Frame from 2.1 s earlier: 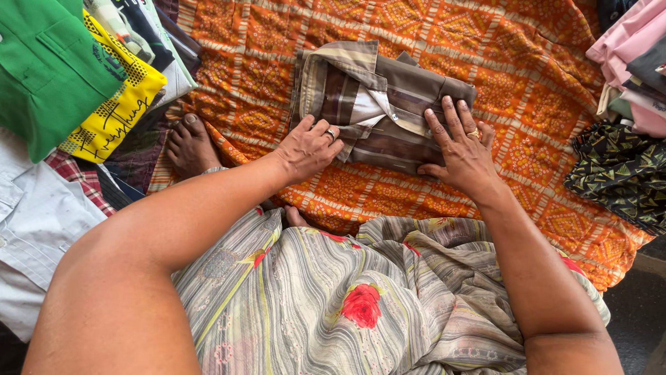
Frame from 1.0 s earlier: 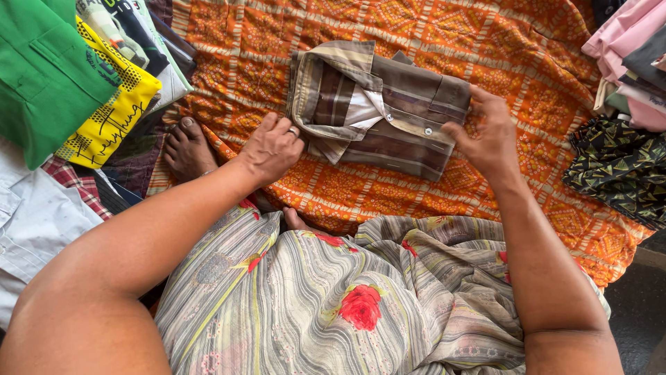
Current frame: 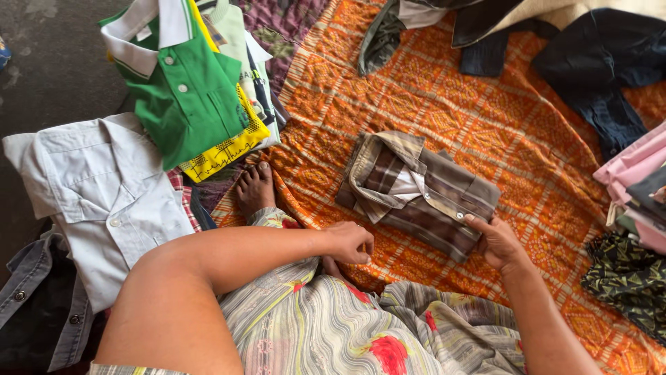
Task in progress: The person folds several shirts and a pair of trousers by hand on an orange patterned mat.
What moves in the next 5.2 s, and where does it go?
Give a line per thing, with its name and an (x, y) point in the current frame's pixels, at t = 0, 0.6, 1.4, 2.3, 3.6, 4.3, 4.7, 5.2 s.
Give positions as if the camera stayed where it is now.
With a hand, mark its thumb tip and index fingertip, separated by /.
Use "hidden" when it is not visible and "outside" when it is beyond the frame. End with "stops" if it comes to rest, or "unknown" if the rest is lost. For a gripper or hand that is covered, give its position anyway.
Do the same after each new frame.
brown striped collared shirt: (418, 195) (423, 199) (416, 217) (229, 70) (191, 99) stops
left hand: (365, 262)/(367, 253) (406, 242)/(404, 271) (396, 205)/(397, 175) (201, 90)/(165, 73) (290, 135)/(265, 71) (372, 149)/(378, 111) (435, 127)/(444, 92) (456, 81)/(457, 59)
right hand: (470, 218)/(467, 211) (461, 220)/(464, 206) (435, 289)/(423, 265) (444, 254)/(446, 240) (432, 264)/(432, 243) (464, 240)/(468, 220) (469, 234)/(473, 218) (471, 231)/(472, 218)

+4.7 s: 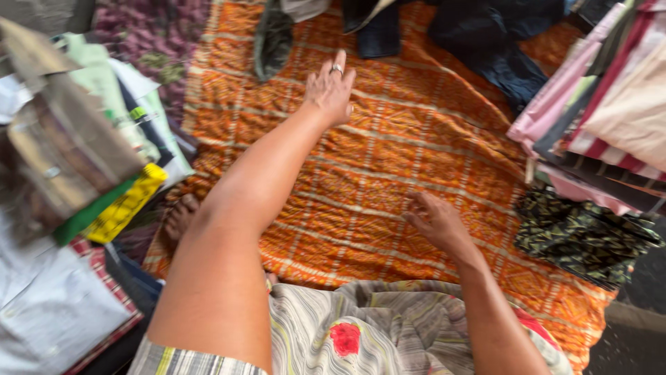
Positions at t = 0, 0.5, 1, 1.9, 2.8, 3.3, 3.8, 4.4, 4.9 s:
beige vest with black lining: (369, 10) (369, 10) (405, 13) (494, 49) (324, 332) (310, 333) (312, 313) (289, 308) (259, 95)
left hand: (349, 111)/(350, 70) (362, 53)/(357, 29) (382, 70)/(381, 49) (391, 136)/(396, 151) (291, 351)/(300, 336) (294, 349)/(308, 329) (325, 324)/(360, 274) (308, 186)/(316, 168) (210, 94)/(209, 46)
right hand: (406, 215)/(409, 197) (407, 212)/(407, 197) (405, 219)/(408, 201) (414, 210)/(413, 197) (417, 213)/(431, 194) (416, 214)/(419, 203) (363, 309)/(351, 302) (396, 263)/(384, 240) (398, 235)/(395, 219)

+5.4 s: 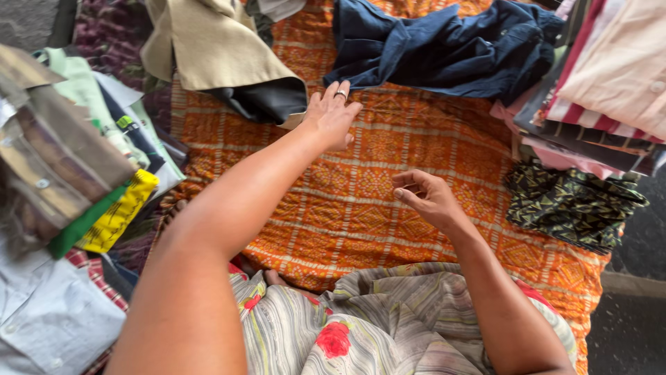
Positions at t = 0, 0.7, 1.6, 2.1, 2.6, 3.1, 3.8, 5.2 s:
navy blue long-sleeved shirt: (447, 50) (434, 58) (378, 178) (364, 169) (337, 193) (338, 202) (372, 228) (499, 320)
left hand: (349, 140)/(357, 104) (366, 117)/(360, 84) (235, 238)/(234, 232) (329, 258)/(334, 232) (341, 232)/(337, 220) (313, 252)/(329, 246) (289, 252)/(276, 215) (329, 348)/(348, 339)
right hand: (397, 191)/(395, 180) (423, 165)/(412, 164) (470, 153)/(469, 155) (443, 163)/(452, 148) (358, 256)/(355, 228) (394, 205)/(413, 160) (480, 229)/(465, 217) outside

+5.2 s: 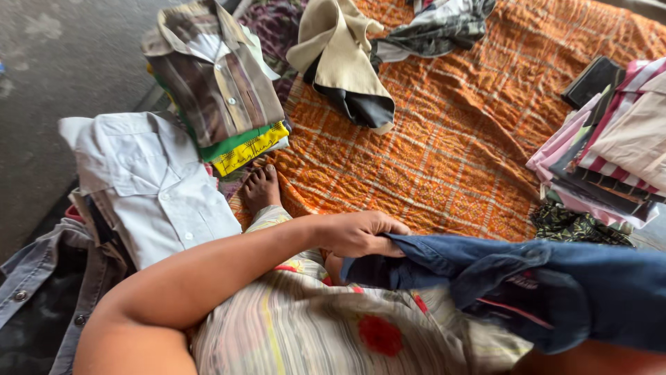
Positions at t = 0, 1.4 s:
navy blue long-sleeved shirt: (510, 286) (404, 148)
left hand: (401, 255)/(412, 256) (318, 197)/(326, 196)
right hand: (657, 209)/outside (468, 211)/(495, 202)

